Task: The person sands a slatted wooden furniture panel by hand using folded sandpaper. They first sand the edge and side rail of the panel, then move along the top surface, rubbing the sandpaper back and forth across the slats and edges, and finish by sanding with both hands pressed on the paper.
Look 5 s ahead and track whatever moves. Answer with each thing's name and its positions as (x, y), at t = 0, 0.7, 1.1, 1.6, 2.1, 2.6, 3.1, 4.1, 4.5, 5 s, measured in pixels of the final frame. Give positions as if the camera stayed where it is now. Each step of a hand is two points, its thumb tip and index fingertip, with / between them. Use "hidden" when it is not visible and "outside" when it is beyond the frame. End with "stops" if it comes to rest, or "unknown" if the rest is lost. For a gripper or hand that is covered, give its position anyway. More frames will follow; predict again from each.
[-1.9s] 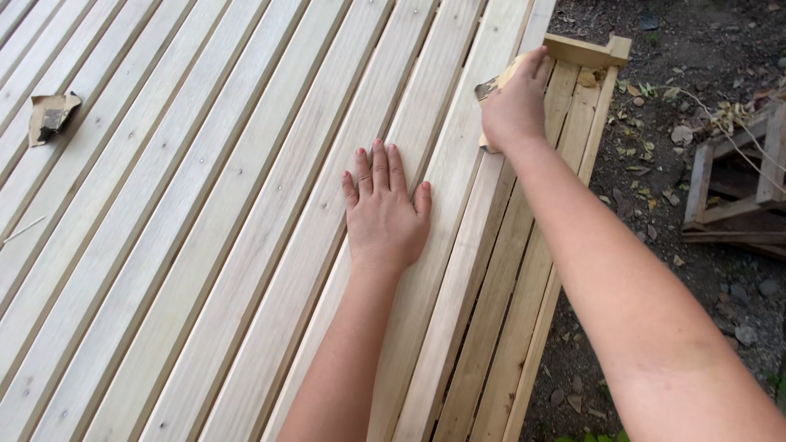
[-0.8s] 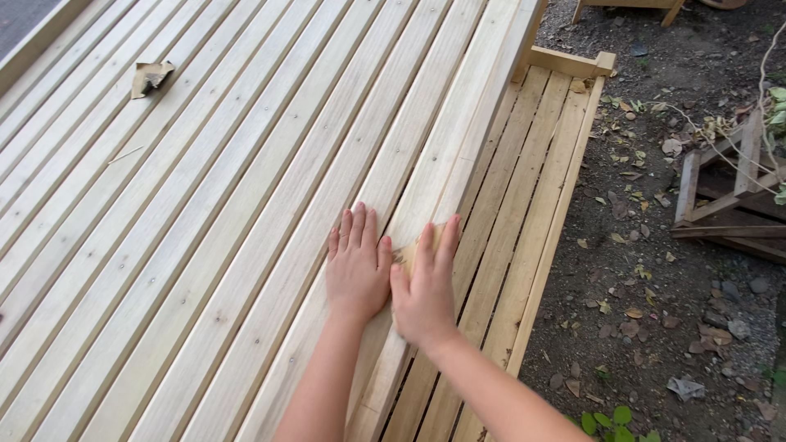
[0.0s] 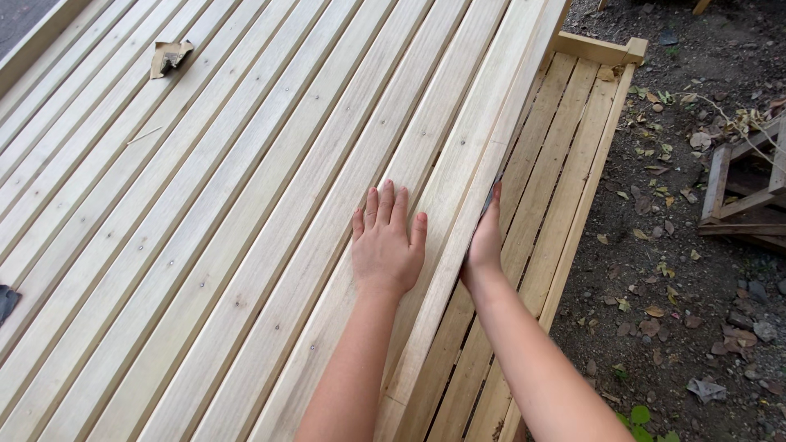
folded tan and gray sandpaper: (485, 207) (471, 218) (454, 255) (448, 264) (440, 283) (440, 304) (437, 292) hidden hidden hidden
left hand: (421, 215)/(398, 187) (434, 200)/(407, 171) (434, 198)/(408, 169) (434, 194)/(407, 166) (427, 193)/(404, 166) (426, 217)/(405, 185) (431, 216)/(408, 182) (452, 168)/(429, 141) (466, 125)/(441, 103) (476, 97)/(451, 74)
right hand: (489, 203)/(475, 191) (494, 180)/(490, 167) (484, 206)/(488, 192) (478, 218)/(485, 204) (469, 236)/(475, 217) (474, 237)/(442, 216) (477, 239)/(446, 219) (509, 145)/(483, 137) (525, 90)/(490, 88) (531, 47)/(519, 57)

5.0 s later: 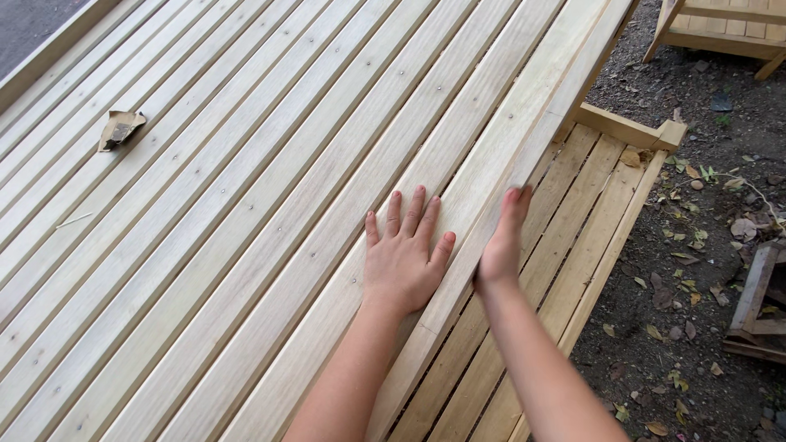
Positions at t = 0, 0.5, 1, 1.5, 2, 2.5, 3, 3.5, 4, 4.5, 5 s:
folded tan and gray sandpaper: hidden (466, 252) (474, 239) (521, 202) (561, 149) (600, 70) (585, 64) (617, 46) (625, 37) hidden hidden
left hand: (451, 235)/(431, 196) (455, 233)/(434, 192) (449, 240)/(446, 201) (495, 181)/(490, 149) (537, 110)/(533, 84) (554, 82)/(545, 59) (562, 77)/(552, 51) stops
right hand: (520, 194)/(518, 181) (458, 246)/(499, 223) (442, 236)/(517, 204) (542, 173)/(530, 153) (619, 115)/(569, 100) (683, 53)/(607, 40) (597, 54)/(610, 43) (633, 31)/(592, 37) (644, 19)/(600, 25) (628, 42)/(589, 43) (631, 42)/(590, 41)

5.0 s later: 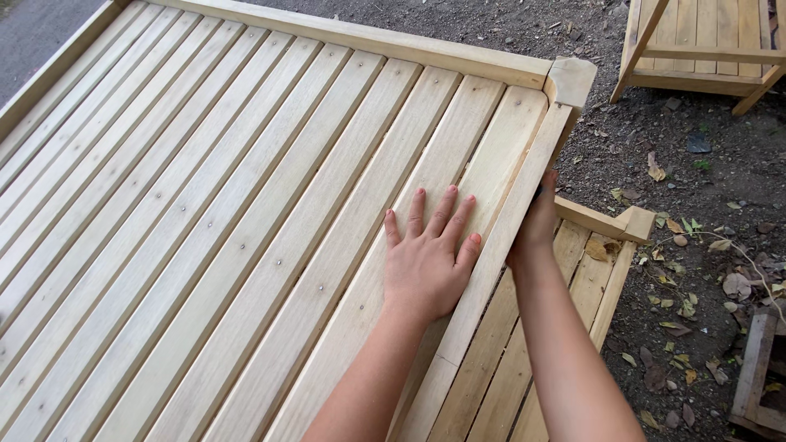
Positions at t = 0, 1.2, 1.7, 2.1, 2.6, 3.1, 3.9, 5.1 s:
folded tan and gray sandpaper: hidden (543, 186) (537, 188) (498, 221) (450, 279) (453, 287) (518, 209) (492, 252)
left hand: (476, 237)/(468, 196) (477, 233)/(470, 194) (484, 230)/(469, 190) (472, 236)/(466, 192) (459, 241)/(450, 204) (463, 246)/(451, 208) (465, 253)/(452, 212) (467, 244)/(454, 204)
right hand: (555, 178)/(516, 161) (556, 166)/(514, 151) (557, 167)/(543, 140) (542, 192)/(542, 165) (484, 243)/(508, 219) (499, 246)/(511, 223) (550, 177)/(514, 171) (523, 230)/(492, 214)

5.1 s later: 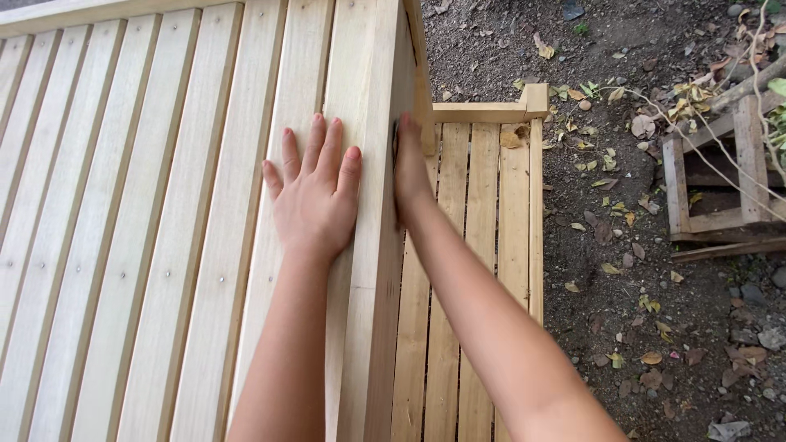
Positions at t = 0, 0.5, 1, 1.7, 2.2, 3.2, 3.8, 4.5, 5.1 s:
folded tan and gray sandpaper: (397, 160) (398, 175) (397, 207) (391, 246) (402, 198) (397, 245) (401, 251) hidden hidden
left hand: (356, 153)/(333, 122) (357, 199)/(343, 161) (355, 296)/(351, 249) (350, 269)/(340, 226) (354, 267)/(342, 224) (359, 264)/(344, 222) (360, 253)/(349, 212) (352, 324)/(349, 276) (355, 313)/(348, 264)
right hand: (410, 121)/(386, 124) (406, 145)/(372, 152) (405, 176)/(368, 174) (403, 216)/(359, 204) (409, 173)/(371, 170) (405, 224)/(367, 207) (412, 227)/(387, 214) (406, 247)/(369, 235) (401, 292)/(355, 276)

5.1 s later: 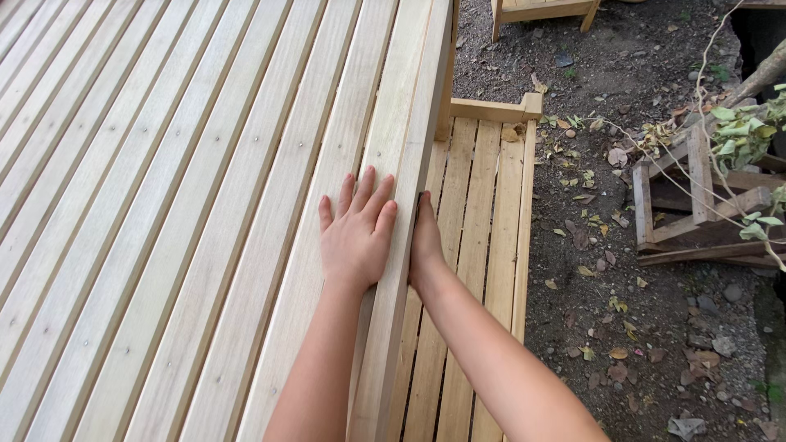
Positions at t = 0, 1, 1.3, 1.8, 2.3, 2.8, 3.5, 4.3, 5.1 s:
folded tan and gray sandpaper: hidden hidden (382, 305) (396, 262) (408, 226) (409, 225) (391, 284) (357, 401) (407, 269)
left hand: (391, 205)/(387, 175) (392, 203)/(391, 174) (390, 201)/(389, 172) (388, 207)/(387, 181) (378, 243)/(378, 215) (367, 269)/(365, 236) (352, 340)/(336, 297) (356, 327)/(344, 285) (358, 331)/(344, 287)
right hand: (425, 202)/(384, 198) (425, 193)/(386, 189) (399, 253)/(410, 234) (411, 223)/(395, 208) (421, 208)/(410, 200) (419, 206)/(390, 200) (405, 264)/(398, 241) (378, 348)/(399, 304) (417, 251)/(385, 238)

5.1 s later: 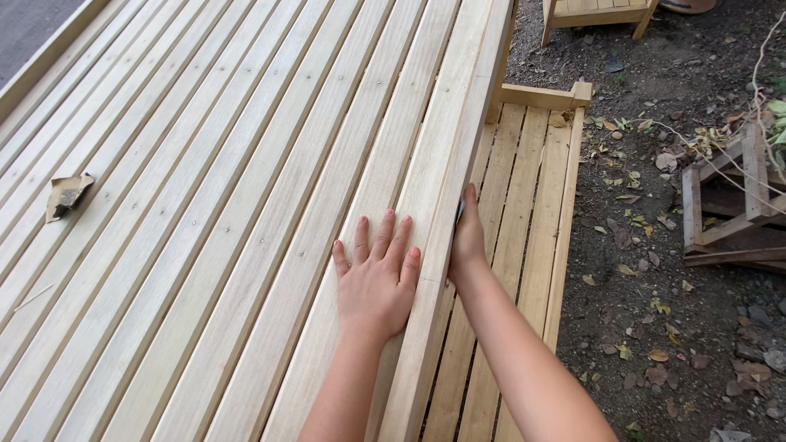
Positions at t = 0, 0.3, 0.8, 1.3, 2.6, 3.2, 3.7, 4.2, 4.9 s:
folded tan and gray sandpaper: (459, 214) (427, 280) (464, 191) hidden hidden (456, 240) (442, 291) (417, 337) (424, 350)
left hand: (416, 251)/(403, 218) (415, 250)/(402, 217) (416, 249)/(403, 216) (417, 254)/(404, 221) (416, 252)/(403, 219) (416, 251)/(403, 218) (418, 250)/(404, 216) (418, 246)/(406, 213) (409, 280)/(401, 242)
right hand: (472, 192)/(439, 188) (452, 239)/(457, 222) (476, 168)/(442, 169) (479, 168)/(448, 163) (471, 203)/(432, 199) (467, 222)/(428, 217) (458, 262)/(439, 243) (441, 285)/(444, 260) (444, 305)/(451, 270)

